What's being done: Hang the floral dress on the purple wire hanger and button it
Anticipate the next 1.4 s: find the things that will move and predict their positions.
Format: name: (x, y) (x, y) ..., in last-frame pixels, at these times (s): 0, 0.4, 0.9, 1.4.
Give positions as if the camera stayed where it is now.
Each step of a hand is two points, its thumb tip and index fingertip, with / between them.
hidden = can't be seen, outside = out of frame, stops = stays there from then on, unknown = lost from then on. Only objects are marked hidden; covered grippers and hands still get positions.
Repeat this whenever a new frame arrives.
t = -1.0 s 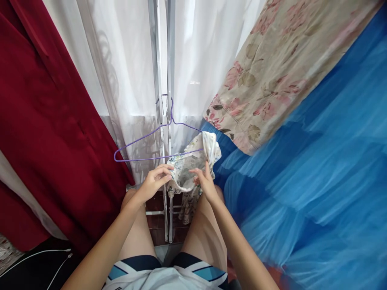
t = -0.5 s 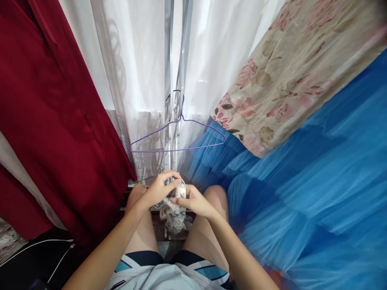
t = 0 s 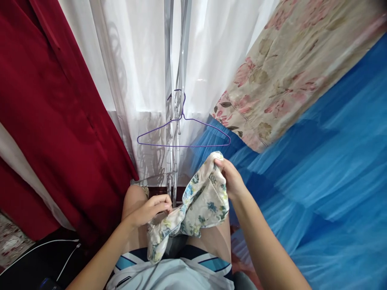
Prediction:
white dress with blue floral print: (198, 205) (203, 207) (192, 213) (171, 176)
left hand: (172, 207)/(170, 211) (177, 228)/(182, 215) (143, 207)/(150, 198) (125, 147)/(137, 144)
right hand: (211, 161)/(210, 165) (209, 165)/(210, 167) (218, 192)/(228, 195) (205, 152)/(203, 152)

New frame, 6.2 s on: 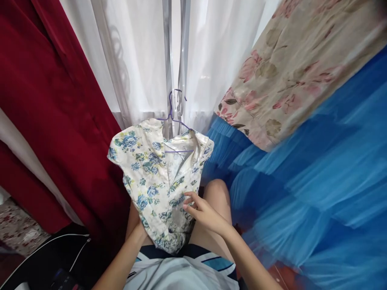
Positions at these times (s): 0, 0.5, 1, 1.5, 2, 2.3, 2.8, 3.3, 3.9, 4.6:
white dress with blue floral print: (166, 180) (164, 178) (166, 181) (165, 176) (168, 171) (165, 172) (170, 174) (174, 164) (192, 206) (192, 188)
right hand: (185, 206)/(183, 197) (185, 196)/(193, 208) (189, 198)/(193, 209) (181, 201)/(183, 214) (168, 176)/(165, 186) (168, 128)/(163, 136) (172, 137)/(170, 148) (180, 161)/(184, 171) (191, 201)/(185, 192) (223, 146)/(223, 150)

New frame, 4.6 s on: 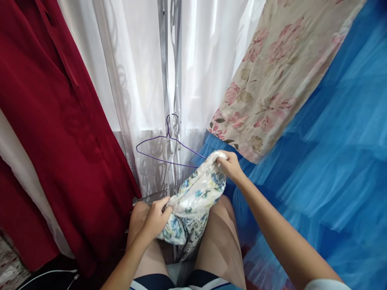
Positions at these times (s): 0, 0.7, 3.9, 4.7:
white dress with blue floral print: (192, 201) (180, 194) (177, 192) (177, 189)
left hand: (172, 209)/(175, 208) (144, 199)/(136, 202) (153, 217)/(152, 209) unknown
right hand: (217, 160)/(217, 163) (192, 150)/(193, 155) (210, 179)/(207, 162) (186, 218)/(189, 229)

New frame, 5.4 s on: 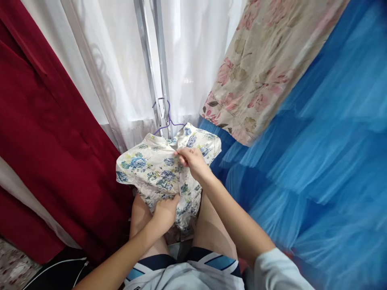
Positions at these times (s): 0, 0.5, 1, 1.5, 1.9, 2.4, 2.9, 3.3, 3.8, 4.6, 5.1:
white dress with blue floral print: (169, 176) (173, 183) (176, 167) (189, 170) (193, 171) (192, 179) (190, 207) (169, 190) (164, 186) (171, 177) (172, 178)
left hand: (173, 208)/(178, 200) (169, 154)/(170, 145) (128, 154)/(131, 155) (166, 166)/(167, 168) (187, 185)/(190, 174) (192, 188)/(200, 180) (177, 204)/(177, 201) (132, 171)/(134, 171) (137, 148)/(137, 152) (141, 148)/(148, 153) (137, 145)/(145, 152)
right hand: (179, 151)/(177, 158) (174, 148)/(176, 155) (188, 166)/(191, 171) (209, 181)/(209, 184) (188, 200)/(181, 199) (186, 214)/(195, 207) (206, 194)/(201, 188) (194, 158)/(191, 153) (197, 156)/(191, 153) (206, 138)/(213, 125) (196, 144)/(202, 130)

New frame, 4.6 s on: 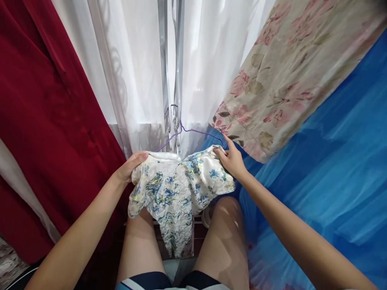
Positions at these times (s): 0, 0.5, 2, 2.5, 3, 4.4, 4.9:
purple wire hanger: (184, 142) (183, 140) (182, 141) (182, 141) (182, 141) hidden (166, 146)
right hand: (217, 149)/(224, 136) (205, 153)/(212, 139) unknown

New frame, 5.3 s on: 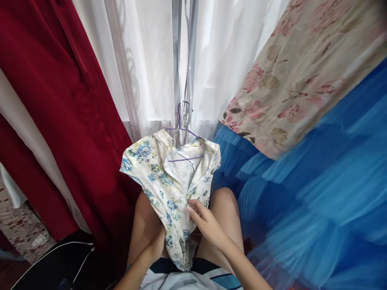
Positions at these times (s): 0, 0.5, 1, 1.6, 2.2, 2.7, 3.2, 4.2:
white dress with blue floral print: (172, 189) (172, 191) (176, 183) (175, 179) (179, 191) (176, 167) (192, 200) (203, 186)
right hand: (190, 209)/(187, 206) (194, 203)/(197, 214) (183, 214)/(184, 221) (179, 152)/(178, 159) (182, 151)/(183, 159) (189, 175)/(195, 180) (215, 198)/(217, 202) (213, 138)/(213, 139)

